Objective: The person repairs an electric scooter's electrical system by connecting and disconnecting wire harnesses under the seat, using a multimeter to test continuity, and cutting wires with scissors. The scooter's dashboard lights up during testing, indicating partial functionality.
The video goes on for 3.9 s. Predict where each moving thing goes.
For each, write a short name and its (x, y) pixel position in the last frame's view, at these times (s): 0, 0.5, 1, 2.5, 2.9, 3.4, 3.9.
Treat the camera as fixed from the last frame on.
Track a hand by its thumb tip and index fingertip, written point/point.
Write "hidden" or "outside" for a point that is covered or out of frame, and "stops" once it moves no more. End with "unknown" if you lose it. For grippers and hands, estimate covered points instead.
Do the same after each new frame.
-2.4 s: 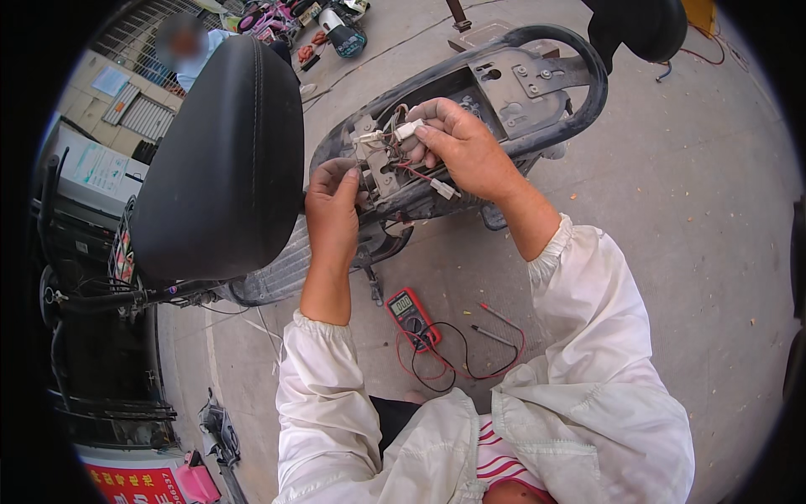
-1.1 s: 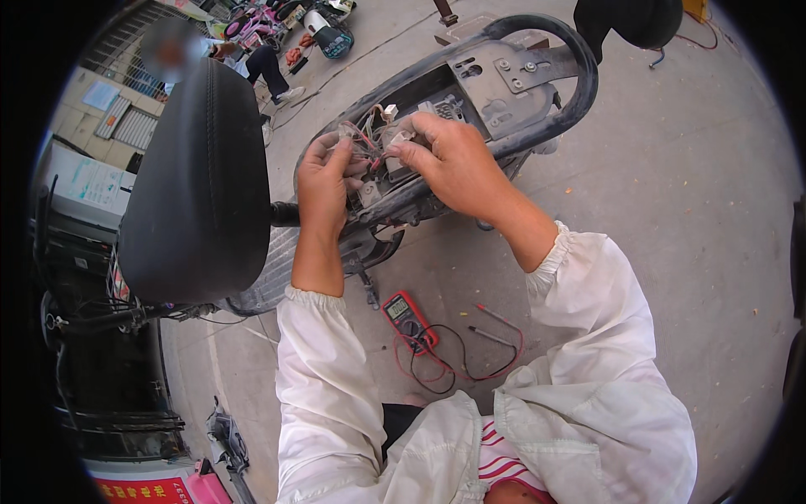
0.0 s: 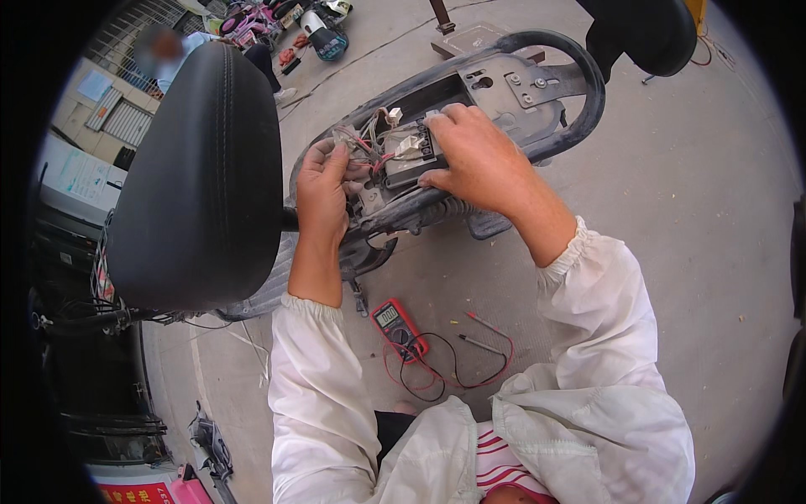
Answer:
silver metal controller box: (416, 154) (403, 122) (383, 112) (327, 122) stops
wire harness with white connectors: (375, 141) (373, 134) (363, 145) (362, 143) (352, 144) (357, 145) (358, 146)
left hand: (340, 142)/(345, 142) (342, 140)/(350, 141) (342, 149)/(340, 140) (295, 140)/(324, 143) (292, 145)/(323, 145) stops
right hand: (427, 170)/(438, 133) (427, 135)/(409, 86) (344, 115)/(343, 72) (406, 117)/(404, 109) (425, 108)/(423, 97) (394, 122)/(391, 116) (400, 128)/(386, 111)

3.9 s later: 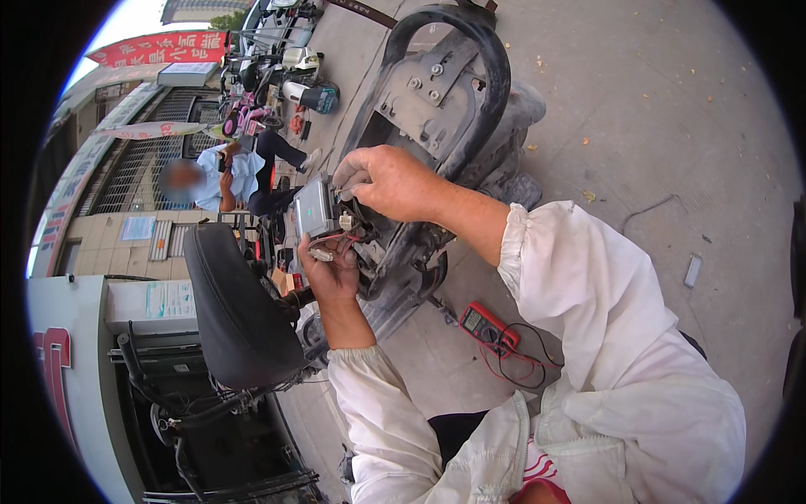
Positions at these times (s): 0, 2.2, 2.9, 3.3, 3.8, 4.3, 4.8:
right hand: (358, 189)/(342, 181) (358, 185)/(362, 185) (353, 187)/(352, 188) (360, 168)/(359, 171) (361, 165)/(361, 171) (359, 178)/(355, 177) (360, 198)/(355, 186)

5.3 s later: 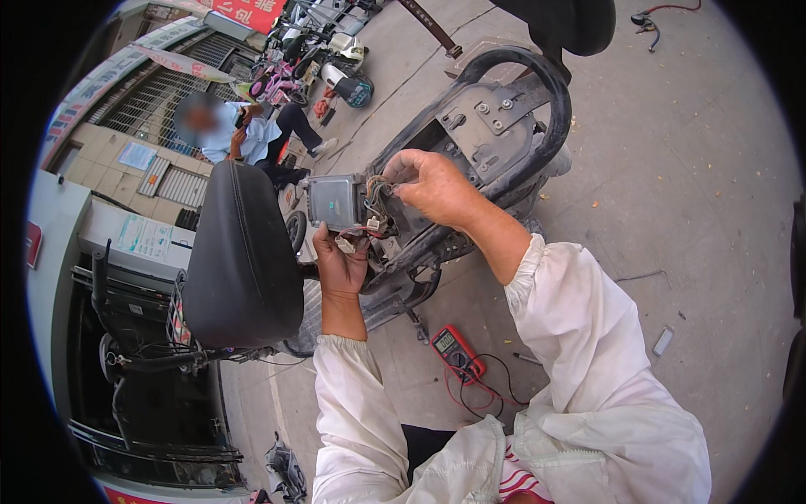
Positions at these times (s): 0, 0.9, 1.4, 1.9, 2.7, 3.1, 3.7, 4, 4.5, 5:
silver metal controller box: (334, 202) (344, 190) (343, 193) hidden hidden hidden hidden hidden (348, 188) (349, 184)
left hand: (318, 225)/(339, 211) (317, 220)/(330, 218) (360, 192)/(364, 179) (368, 193)/(368, 183) (367, 180)/(369, 179) (378, 186)/(373, 178) (366, 194)/(361, 190) (368, 193)/(363, 189) (372, 186)/(374, 176) (339, 169)/(345, 166)
right hand: (396, 193)/(388, 181) (388, 181)/(391, 173) (387, 183)/(387, 174) (385, 184)/(380, 179) (385, 183)/(382, 183) (384, 182)/(381, 182) (384, 174)/(378, 175) (388, 179)/(386, 169) (397, 173)/(399, 168) (398, 175)/(401, 170)

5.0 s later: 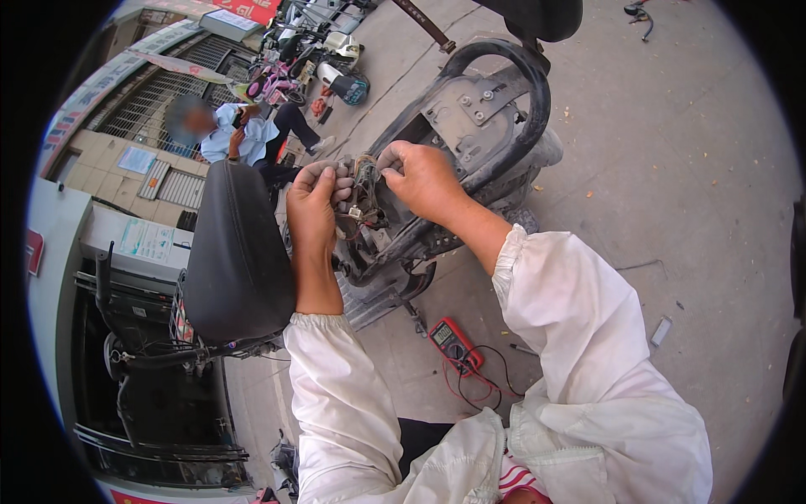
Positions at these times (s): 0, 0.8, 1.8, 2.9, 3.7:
left hand: (330, 167)/(335, 164) (331, 171)/(337, 167) (355, 181)/(358, 174) (359, 174)/(357, 160) (403, 370)/(405, 360)
right hand: (386, 170)/(389, 165) (393, 163)/(392, 162) (389, 162)/(385, 163) (512, 272)/(525, 269) (478, 303)/(476, 291)

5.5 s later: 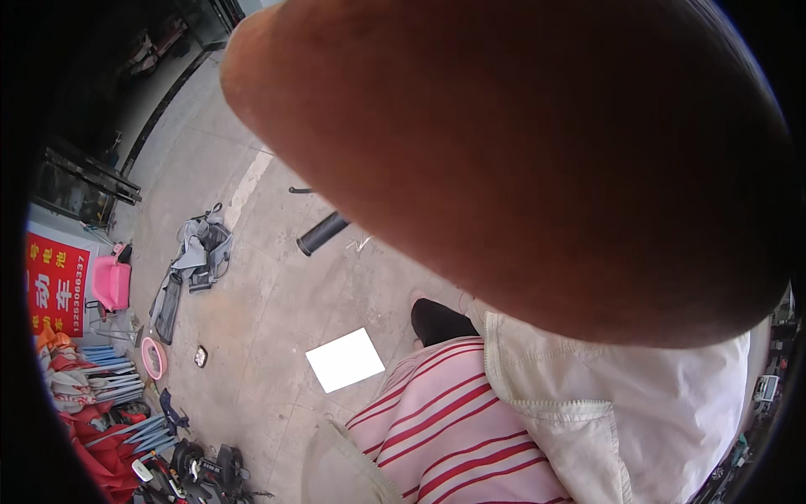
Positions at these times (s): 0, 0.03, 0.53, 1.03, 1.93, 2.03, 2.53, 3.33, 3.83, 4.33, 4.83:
scissors with red and orange handles: hidden hidden hidden (426, 51) (426, 51) (426, 51) (426, 51) (426, 51) (426, 51) (429, 54) (402, 45)
right hand: (322, 237)/(264, 214) (303, 217)/(250, 193) (237, 42)/(230, 22) (445, 144)/(468, 148) (277, 15)/(283, 11) (251, 7)/(253, 3) outside (396, 48)/(395, 53) (408, 55)/(409, 58) (424, 64)/(429, 66) (400, 58)/(398, 59)

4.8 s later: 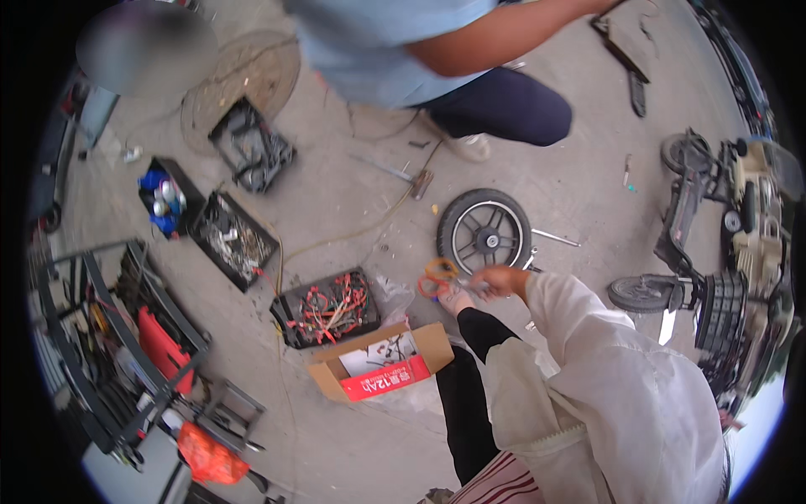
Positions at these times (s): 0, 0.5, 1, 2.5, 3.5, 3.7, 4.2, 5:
scissors with red and orange handles: (447, 280) (646, 436) hidden (772, 353) (777, 246) (768, 218) (739, 179) (730, 170)
left hand: (419, 480)/(423, 480) (342, 476)/(343, 465) (655, 445)/(651, 437) (766, 350)/(762, 347) (762, 265)/(759, 263) (755, 244)/(751, 242) (737, 191)/(738, 185) (729, 169)/(729, 168)
right hand: (472, 282)/(474, 284) (627, 438)/(626, 438) (597, 476)/(595, 477) (769, 358)/(771, 357) (771, 245)/(769, 247) (762, 217)/(759, 219) (735, 184)/(730, 179) (733, 175)/(726, 167)

